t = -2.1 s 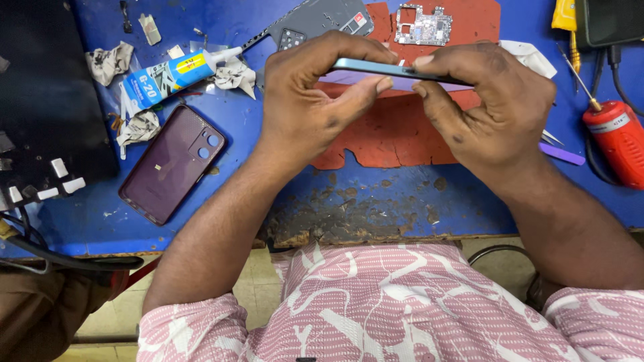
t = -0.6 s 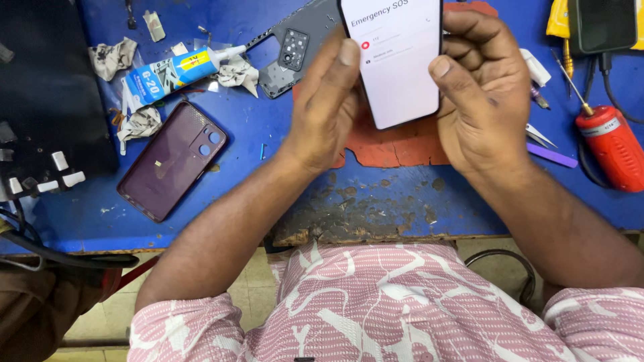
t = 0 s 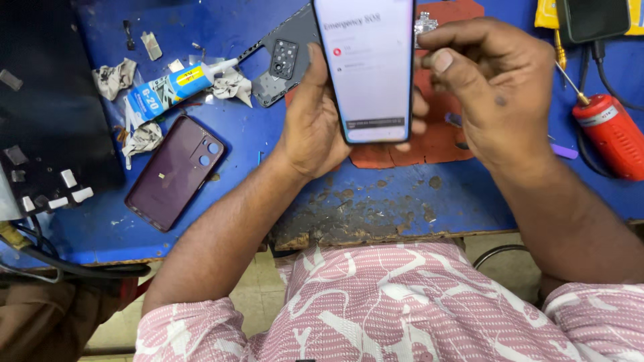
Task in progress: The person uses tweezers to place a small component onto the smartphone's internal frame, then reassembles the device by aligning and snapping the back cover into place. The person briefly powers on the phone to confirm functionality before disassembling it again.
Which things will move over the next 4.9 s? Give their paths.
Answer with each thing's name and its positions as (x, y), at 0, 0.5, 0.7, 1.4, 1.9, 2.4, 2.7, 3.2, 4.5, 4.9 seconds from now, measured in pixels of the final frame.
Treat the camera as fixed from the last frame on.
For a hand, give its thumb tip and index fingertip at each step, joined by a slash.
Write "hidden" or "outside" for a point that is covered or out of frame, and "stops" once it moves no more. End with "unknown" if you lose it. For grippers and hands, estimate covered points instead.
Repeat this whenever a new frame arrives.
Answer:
light blue smartphone: (368, 60) (377, 75) (379, 77) (380, 81) (377, 80) (346, 55) (341, 59) (354, 68) (343, 71) (344, 65)
left hand: (304, 48)/(403, 67) (314, 53)/(414, 88) (318, 55)/(415, 92) (318, 57)/(415, 93) (314, 57)/(413, 93) (325, 75)/(381, 61) (335, 79)/(325, 32) (285, 44)/(299, 15) (342, 63)/(296, 31) (328, 57)/(287, 28)
right hand: (439, 59)/(434, 48) (429, 81)/(432, 92) (432, 83)/(436, 95) (433, 88)/(435, 98) (431, 89)/(432, 95) (415, 77)/(424, 49) (384, 103)/(397, 76) (398, 91)/(388, 63) (417, 106)/(418, 51) (427, 94)/(431, 51)

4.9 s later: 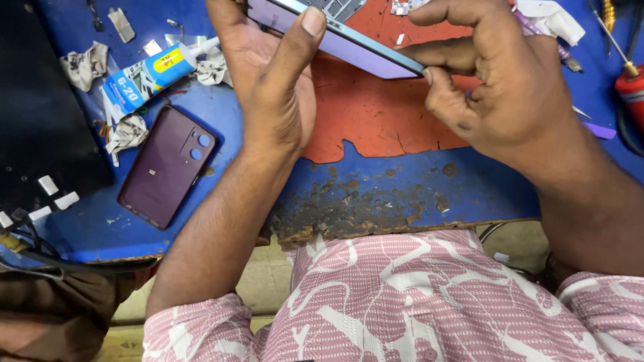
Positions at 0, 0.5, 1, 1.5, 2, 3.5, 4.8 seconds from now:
light blue smartphone: (334, 36) (338, 36) (345, 44) (358, 48) (366, 52) (376, 60) (370, 71)
left hand: (315, 27)/outside (320, 30)/outside (336, 43)/(282, 18) (337, 42)/(293, 21) (347, 49)/(301, 20) (361, 63)/(331, 39) (385, 176)/(389, 190)
right hand: (435, 68)/(440, 15) (426, 65)/(444, 22) (401, 56)/(420, 22) (404, 55)/(431, 32) (407, 60)/(440, 29) (426, 66)/(461, 24) (443, 60)/(448, 67)

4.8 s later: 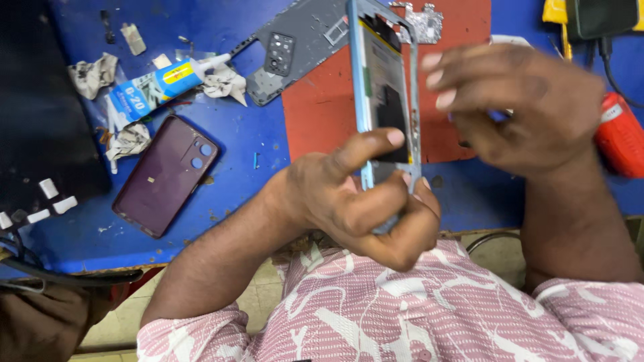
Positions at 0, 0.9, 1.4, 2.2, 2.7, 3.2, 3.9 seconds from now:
light blue smartphone: (385, 93) (374, 126) (381, 130) stops
thin metal blade tool: (467, 144) (468, 139) (454, 143) (430, 148) (430, 157) (432, 154) (439, 151)
purple cleaning toothbrush: (541, 125) (541, 125) (472, 129) (500, 145) stops
left hand: (399, 187)/(403, 199) (386, 189)/(385, 193) (395, 190)/(395, 200) (397, 194)/(402, 201) (406, 204)/(405, 203) (399, 199)/(404, 202) (400, 202)/(408, 205)
right hand: (450, 84)/(457, 92) (477, 137)/(480, 135) (473, 154)/(485, 148) (442, 156)/(441, 143) (436, 156)/(440, 146) (441, 149)/(443, 142) (439, 151)/(440, 145)

